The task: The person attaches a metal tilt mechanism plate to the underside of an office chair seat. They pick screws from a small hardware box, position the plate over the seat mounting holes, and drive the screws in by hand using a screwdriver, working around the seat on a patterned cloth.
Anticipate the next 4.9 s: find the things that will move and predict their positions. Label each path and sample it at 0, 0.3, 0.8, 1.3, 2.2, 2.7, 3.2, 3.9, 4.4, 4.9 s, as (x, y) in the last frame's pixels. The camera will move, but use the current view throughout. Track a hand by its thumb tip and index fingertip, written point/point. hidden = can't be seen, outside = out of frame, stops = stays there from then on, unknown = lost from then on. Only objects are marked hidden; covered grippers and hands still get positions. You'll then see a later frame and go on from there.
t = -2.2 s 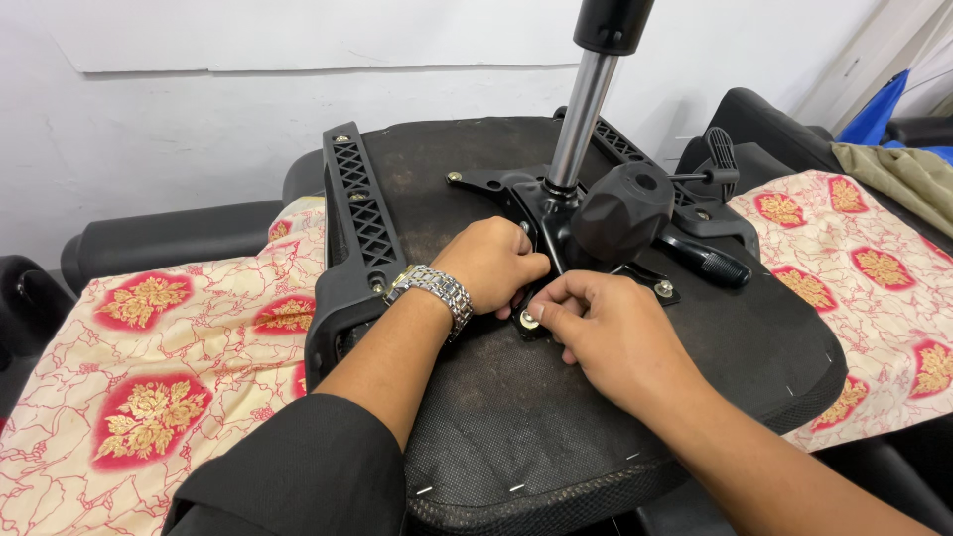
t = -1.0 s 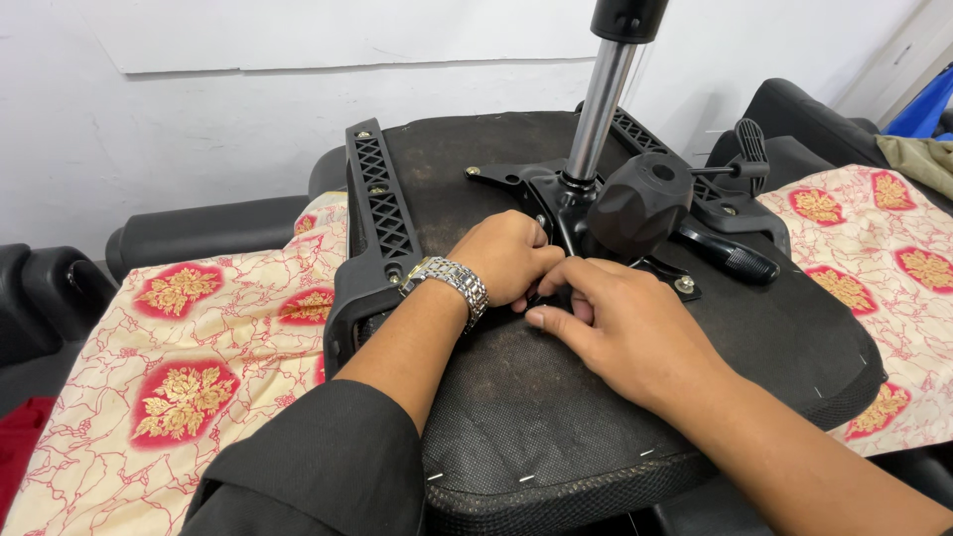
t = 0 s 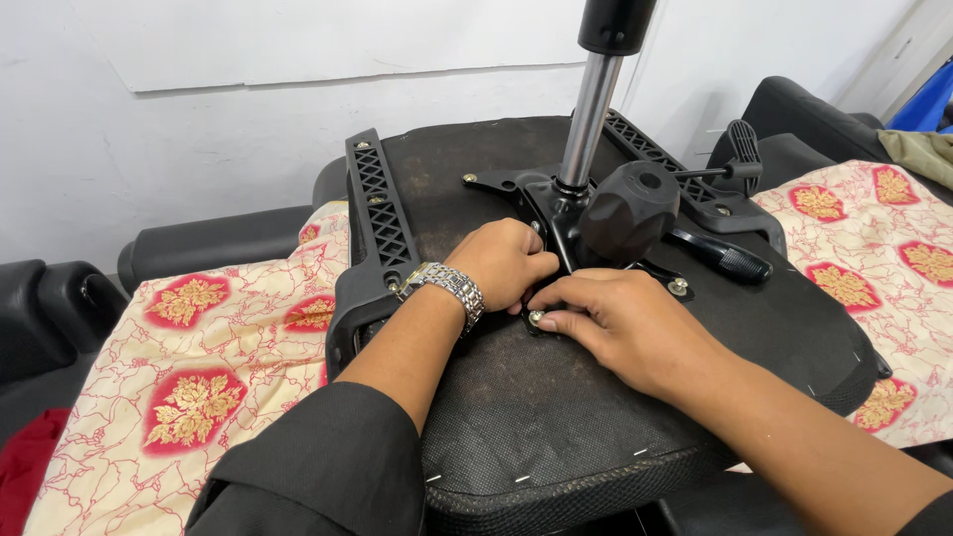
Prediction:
black-handled screwdriver: (712, 252) (712, 252) (712, 252) (712, 252) (705, 261) (632, 168) (572, 194) (555, 197) (514, 208) (513, 207)
left hand: (550, 262)/(532, 289) (549, 261)/(532, 289) (549, 260)/(529, 290) (547, 261)/(528, 290) (541, 268)/(523, 282) (537, 324)/(533, 302) (572, 329)/(539, 284) (557, 332)/(535, 290) (554, 332)/(526, 308) (557, 336)/(521, 312)
right hand: (543, 322)/(536, 306) (536, 320)/(550, 310) (530, 317)/(545, 317) (533, 322)/(539, 312) (711, 283)/(715, 230) (686, 96)/(693, 62) (567, 127)/(570, 99) (543, 123)/(543, 106) (477, 178)/(532, 120) (467, 152)/(510, 124)

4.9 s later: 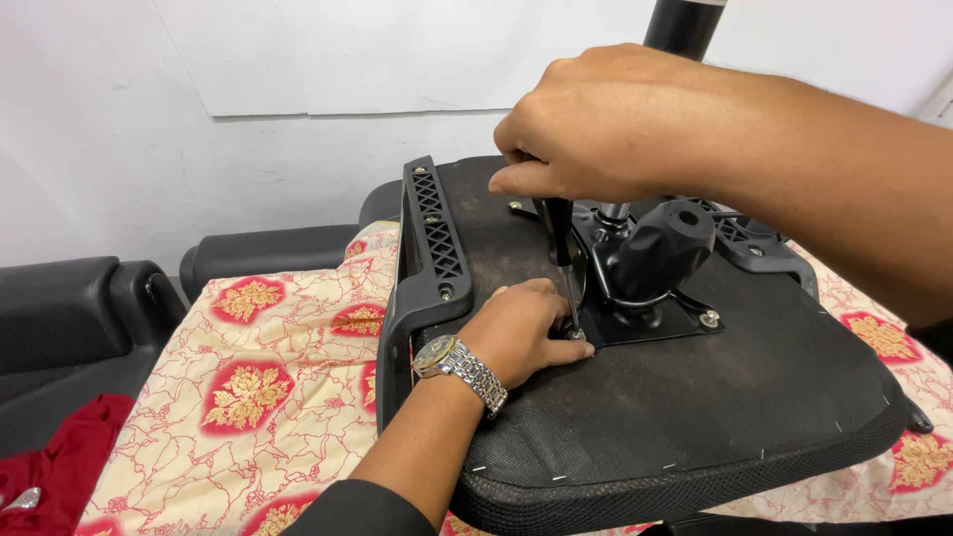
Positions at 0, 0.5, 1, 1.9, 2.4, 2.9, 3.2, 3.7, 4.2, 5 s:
black-handled screwdriver: (557, 235) (569, 241) (572, 241) (859, 267) (779, 322) (678, 261) (600, 214) (587, 216) (561, 227) (566, 245)
left hand: (588, 356)/(554, 331) (596, 354)/(567, 315) (580, 269)/(535, 292) (594, 286)/(563, 282) (595, 279)/(565, 293) (592, 279)/(567, 305) (593, 276)/(564, 302) (593, 276)/(568, 302) (592, 275)/(574, 292) (575, 285)/(568, 297)
right hand: (520, 186)/(558, 164) (546, 230)/(551, 205) (584, 235)/(563, 204) (710, 173)/(708, 150) (626, 262)/(638, 200) unknown

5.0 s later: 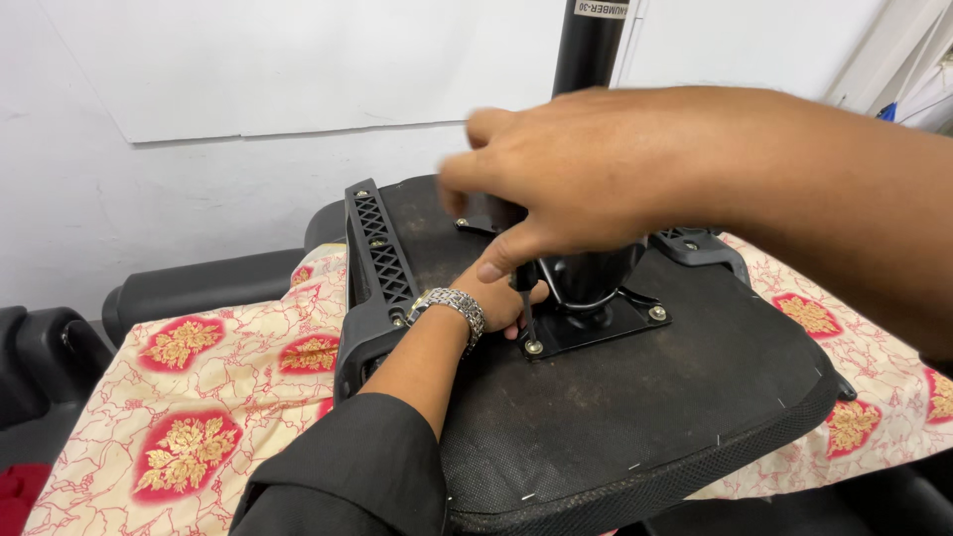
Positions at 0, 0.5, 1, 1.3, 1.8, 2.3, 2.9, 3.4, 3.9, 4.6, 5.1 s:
black-handled screwdriver: (521, 262) (526, 263) (536, 258) (531, 270) (537, 260) (539, 250) (541, 253) (533, 257) (531, 251) (548, 245) (537, 255)
left hand: (533, 295)/(528, 309) (547, 290)/(529, 312) (551, 287)/(528, 312) stops
right hand: (483, 265)/(491, 207) (491, 265)/(477, 233) (489, 242)/(503, 223) (493, 259)/(492, 229) (492, 234)/(487, 228) (504, 216)/(514, 204) (512, 227)/(528, 187) (482, 246)/(475, 223) (491, 245)/(490, 217) (515, 226)/(540, 191) (508, 231)/(507, 200)

